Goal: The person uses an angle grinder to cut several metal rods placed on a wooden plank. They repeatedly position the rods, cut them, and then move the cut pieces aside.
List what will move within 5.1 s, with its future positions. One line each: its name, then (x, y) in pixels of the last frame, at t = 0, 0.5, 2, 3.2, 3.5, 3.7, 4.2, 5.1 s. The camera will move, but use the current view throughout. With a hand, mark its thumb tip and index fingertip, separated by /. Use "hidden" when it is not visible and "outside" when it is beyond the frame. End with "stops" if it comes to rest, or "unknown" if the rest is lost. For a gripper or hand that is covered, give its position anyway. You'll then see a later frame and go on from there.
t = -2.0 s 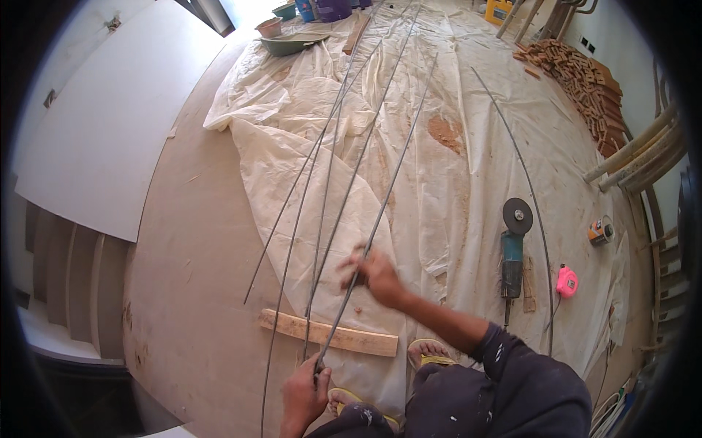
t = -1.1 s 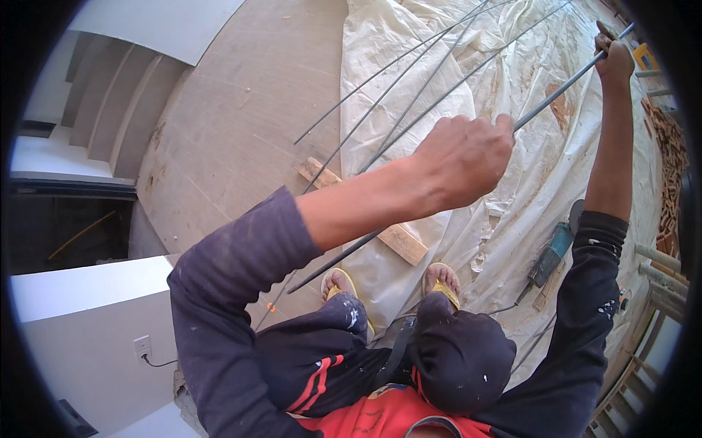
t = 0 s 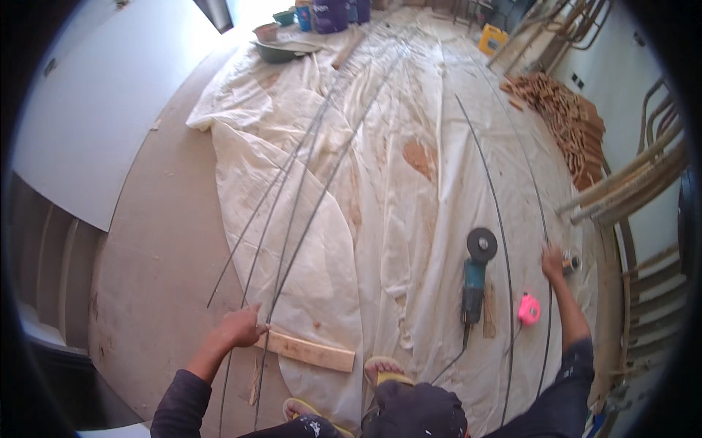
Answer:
thin steel rod: (535, 188) (542, 258) (523, 249) (509, 268) (452, 188) stops
teal angle grinder: (475, 275) (475, 275) (475, 275) (475, 275) (475, 275) (475, 275) (472, 271) (194, 302)
left hand: (271, 327)/(259, 304) (276, 352)/(268, 333) (284, 371)/(281, 361) (290, 380)/(293, 371) (293, 378)/(293, 375) (298, 379)/(296, 379) (336, 381)/(335, 375) (297, 345)/(268, 302)
right hand: (545, 245)/(550, 239) (536, 362)/(540, 353) (535, 363)/(534, 367) (516, 350)/(520, 350) (518, 342)/(528, 336) (496, 314)/(507, 305) (473, 283)/(485, 277) (221, 324)/(245, 276)

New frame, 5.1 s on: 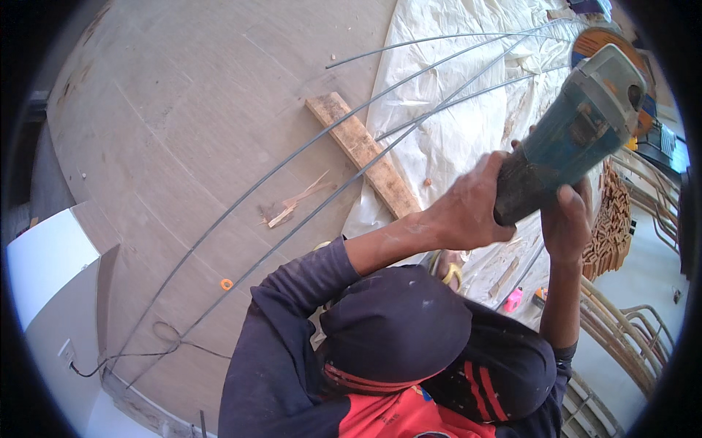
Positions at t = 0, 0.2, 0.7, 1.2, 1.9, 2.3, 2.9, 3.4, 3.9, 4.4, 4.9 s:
teal angle grinder: (570, 134) (542, 125) (470, 140) (486, 165) (481, 178) (485, 178) (490, 177) (485, 173) (491, 155) (404, 176) (459, 172)
short wooden plank: (365, 153) (365, 153) (365, 153) (365, 153) (365, 153) (365, 153) (365, 153) (365, 153) (365, 153) (365, 153) (368, 173)
left hand: (510, 232)/(507, 160) (495, 215)/(478, 155) (471, 206)/(445, 167) (489, 223)/(473, 200) (486, 229)/(455, 199) (490, 227)/(464, 196) (498, 228)/(466, 195) (490, 226)/(469, 192) (488, 210)/(464, 186) (445, 193)/(418, 180) (414, 193)/(363, 193)
right hand: (562, 187)/(545, 134) (526, 147)/(519, 136) (496, 150)/(461, 141) (505, 173)/(478, 163) (496, 179)/(473, 170) (505, 177)/(479, 169) (506, 177)/(482, 167) (510, 177)/(477, 168) (490, 193)/(479, 168) (428, 213)/(434, 178) (463, 216)/(460, 185)

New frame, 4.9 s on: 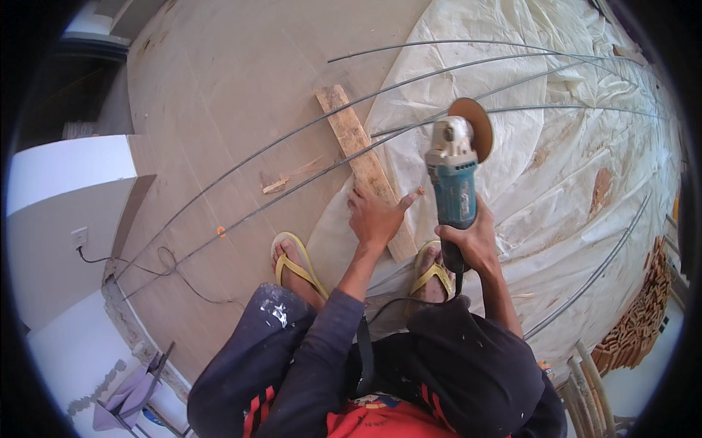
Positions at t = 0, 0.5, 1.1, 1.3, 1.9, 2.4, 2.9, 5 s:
teal angle grinder: (454, 184) (465, 197) (445, 195) (445, 198) (450, 207) (432, 197) (376, 176) (378, 173)
short wooden plank: (365, 168) (373, 160) (370, 159) (373, 159) (377, 120) stops
left hand: (406, 199)/(356, 186) (411, 193)/(372, 189) (398, 195)/(362, 180) (399, 191)/(357, 172) (383, 148)/(345, 147) (376, 150)/(340, 143) (402, 200)/(389, 183) (399, 201)/(385, 175)
right hand: (439, 230)/(452, 199) (449, 239)/(463, 210) (435, 236)/(450, 204) (437, 239)/(451, 206) (443, 249)/(457, 214) (433, 239)/(446, 202) (386, 215)/(403, 181) (383, 215)/(399, 175)

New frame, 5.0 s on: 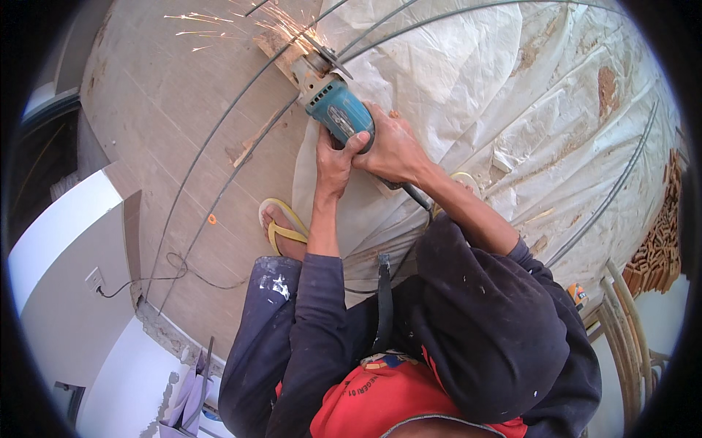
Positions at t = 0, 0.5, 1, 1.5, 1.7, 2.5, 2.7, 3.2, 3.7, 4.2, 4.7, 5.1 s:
teal angle grinder: (337, 109) (339, 110) (338, 105) (335, 106) (335, 107) (351, 102) (400, 89) (436, 98) (405, 98) (368, 92) (337, 75) (306, 100)
short wooden plank: (282, 57) (282, 57) (282, 57) (282, 57) (282, 57) (282, 57) (321, 105) (317, 103) (308, 100) (298, 94) stops
left hand: (367, 133)/(347, 110) (367, 133)/(346, 108) (364, 135)/(351, 115) (358, 134)/(348, 116) (359, 134)/(349, 116) (353, 125)/(342, 114) (355, 108)/(315, 119) (340, 112)/(305, 118) (339, 109)/(300, 116) (331, 130)/(320, 130) (344, 140)/(349, 124) (324, 123)/(322, 104)
right hand: (354, 155)/(364, 106) (355, 153)/(364, 114) (358, 151)/(367, 109) (357, 151)/(366, 112) (356, 151)/(365, 111) (371, 152)/(377, 107) (401, 147)/(412, 106) (430, 155)/(443, 120) (406, 155)/(417, 110) (377, 152)/(391, 101) (336, 135)/(359, 81) (325, 148)/(337, 108)

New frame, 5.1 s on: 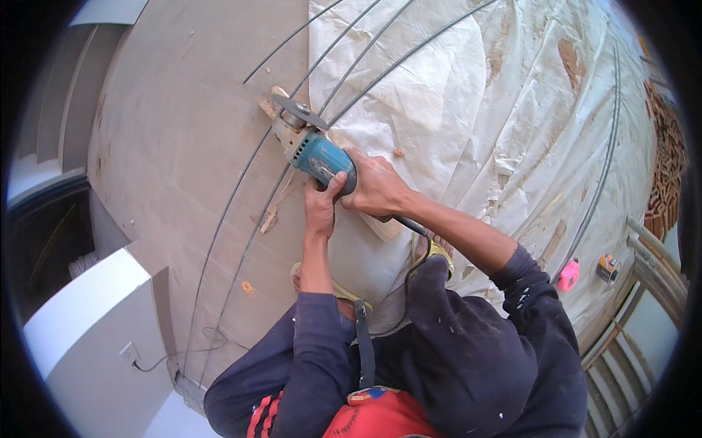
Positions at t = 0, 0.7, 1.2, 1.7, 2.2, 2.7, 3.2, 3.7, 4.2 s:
thin steel rod: (428, 41) (428, 41) (428, 41) (428, 41) (428, 41) (483, 8) (476, 11) (434, 8) (522, 35)
teal angle grinder: (320, 157) (325, 149) (394, 128) (409, 138) (400, 140) (552, 98) (527, 89) (502, 80) (493, 88)
short wooden plank: (276, 109) (276, 109) (335, 156) (338, 158) (333, 153) stops
left hand: (342, 175)/(335, 158) (340, 169)/(336, 156) (385, 182)/(344, 187) (390, 177)/(350, 185) (377, 173)/(341, 176) (389, 96)/(377, 89) (372, 102)/(363, 103) (386, 88)/(376, 87) (450, 151)/(444, 147)
right hand: (349, 197)/(350, 159) (348, 192)/(353, 147) (399, 185)/(410, 142) (412, 199)/(423, 148) (405, 201)/(418, 146) (533, 161)/(548, 123) (529, 133)/(526, 106) (514, 129)/(508, 101) (506, 141)/(498, 106)

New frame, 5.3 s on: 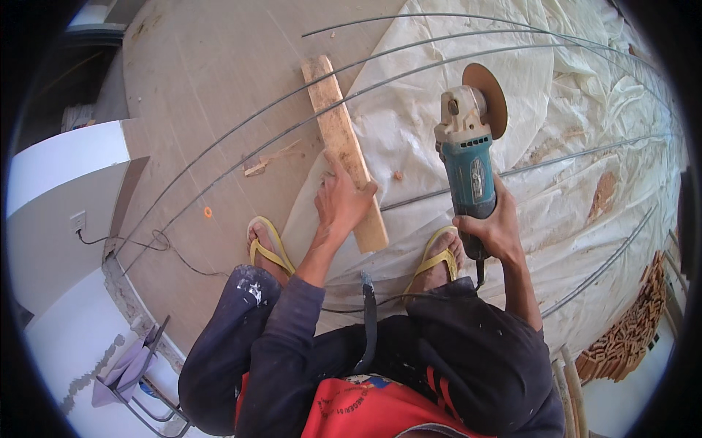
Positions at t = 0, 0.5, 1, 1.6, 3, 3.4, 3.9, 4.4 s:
teal angle grinder: (468, 166) (451, 166) (407, 146) (340, 136) (346, 131) stops
short wooden plank: (343, 150) (353, 142) (316, 77) stops
left hand: (373, 187)/(322, 154) (391, 173)/(334, 152) (350, 148)/(332, 138) (358, 164)/(354, 150) (372, 165)/(363, 144) stops
right hand: (459, 219)/(468, 181) (447, 221)/(460, 173) (410, 200)/(426, 154) (354, 177)/(369, 140) (355, 176)/(367, 143) (354, 174)/(370, 150) stops

